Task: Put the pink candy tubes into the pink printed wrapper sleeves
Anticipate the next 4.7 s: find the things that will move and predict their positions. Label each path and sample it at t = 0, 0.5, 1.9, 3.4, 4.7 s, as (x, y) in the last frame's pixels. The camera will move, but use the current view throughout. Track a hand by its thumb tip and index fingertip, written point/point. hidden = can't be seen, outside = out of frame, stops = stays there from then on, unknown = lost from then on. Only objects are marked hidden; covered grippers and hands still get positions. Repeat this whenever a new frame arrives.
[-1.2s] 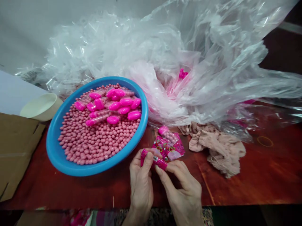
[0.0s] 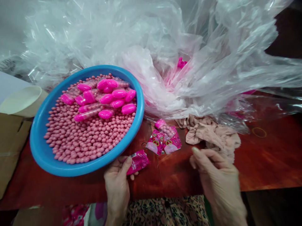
pink printed wrapper sleeve: (137, 162) (151, 171) (144, 160) (155, 165) (157, 157)
left hand: (136, 157)/(133, 162) (143, 160)/(144, 167) (142, 153)/(141, 161) (145, 156)/(145, 161) (140, 157)/(150, 152)
right hand: (188, 151)/(190, 160) (160, 168)/(157, 158) (197, 162)/(198, 171) (162, 162)/(163, 165) (174, 167)/(164, 162)

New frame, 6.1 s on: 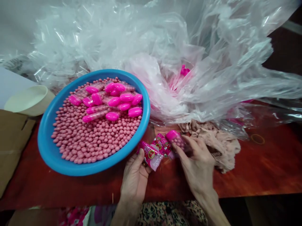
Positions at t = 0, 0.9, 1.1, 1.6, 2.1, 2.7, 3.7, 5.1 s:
clear candy tube with pink cap: (177, 141) (189, 170) (191, 171) (193, 171) (190, 171) (188, 168) (189, 167) (179, 162)
pink printed wrapper sleeve: (151, 155) (168, 149) (170, 149) (170, 147) (172, 147) (173, 146) (175, 150) (170, 145)
left hand: (145, 147)/(144, 148) (163, 145)/(164, 146) (164, 145)/(166, 147) (178, 151)/(173, 146) (180, 151)/(177, 151) (178, 149)/(183, 151) (183, 156)/(187, 158) (177, 152)/(181, 149)
right hand: (178, 141)/(179, 135) (185, 174)/(190, 166) (187, 173)/(191, 165) (188, 172)/(191, 165) (184, 175)/(189, 165) (182, 173)/(190, 162) (186, 174)/(191, 161) (174, 167)/(180, 149)

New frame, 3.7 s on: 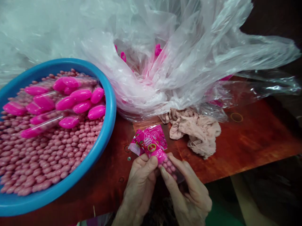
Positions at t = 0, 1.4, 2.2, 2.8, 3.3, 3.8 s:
clear candy tube with pink cap: (167, 165) (156, 161) (157, 164) (153, 165) (151, 164) (151, 160)
pink printed wrapper sleeve: (152, 148) (146, 143) (150, 146) (145, 146) (144, 143) (143, 142)
left hand: (159, 154)/(164, 155) (152, 152)/(157, 147) (155, 151)/(165, 146) (153, 156)/(161, 145) (140, 148)/(157, 146) (135, 151)/(159, 150)
right hand: (165, 172)/(168, 158) (153, 167)/(157, 146) (150, 170)/(148, 170) (149, 174)/(148, 164) (144, 166)/(140, 163) (147, 168)/(148, 156)

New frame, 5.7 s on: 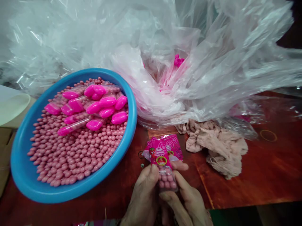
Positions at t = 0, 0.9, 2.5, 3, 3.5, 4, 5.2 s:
clear candy tube with pink cap: (165, 175) (164, 167) hidden hidden hidden hidden hidden
pink printed wrapper sleeve: (161, 157) (164, 166) hidden hidden hidden hidden hidden
pink printed wrapper sleeve: (172, 146) (172, 146) (172, 146) (172, 146) (172, 146) (170, 146) (167, 156)
crumpled beige cloth: (218, 145) (218, 145) (212, 145) (226, 168) (239, 151) stops
left hand: (158, 163)/(177, 167) (165, 174)/(175, 168) outside (227, 168)/(235, 163) (152, 159)/(155, 150) (152, 159)/(155, 151) (168, 158)/(162, 154)
right hand: (163, 187)/(160, 170) (176, 185)/(176, 180) (220, 148)/(215, 151) (251, 166)/(240, 161) (175, 161)/(174, 154) (179, 158)/(173, 153) (173, 165)/(170, 173)

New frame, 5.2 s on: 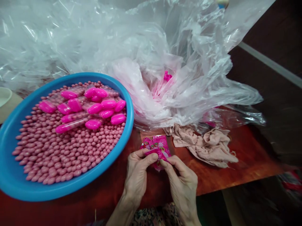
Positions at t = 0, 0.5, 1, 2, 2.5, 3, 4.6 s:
pink printed wrapper sleeve: (157, 155) (154, 158) (95, 189) (35, 151) (35, 149) (37, 149) (99, 134)
clear candy tube with pink cap: (92, 108) (92, 108) (92, 108) (87, 120) (84, 129) (67, 158) (108, 154)
left hand: (159, 153)/(154, 151) (155, 153)/(150, 150) (52, 206)/(75, 186) outside outside outside/(1, 153) (82, 151)/(96, 134)
right hand: (162, 160)/(159, 166) (163, 167)/(161, 163) unknown

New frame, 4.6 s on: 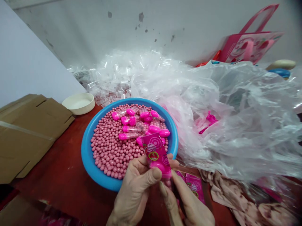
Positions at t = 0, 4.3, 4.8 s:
pink printed wrapper sleeve: (155, 153) (218, 175) (214, 179)
clear candy tube with pink cap: (163, 174) (204, 187) (201, 185)
right hand: (164, 187)/(164, 170) (207, 178)/(194, 174) (203, 187)/(195, 179)

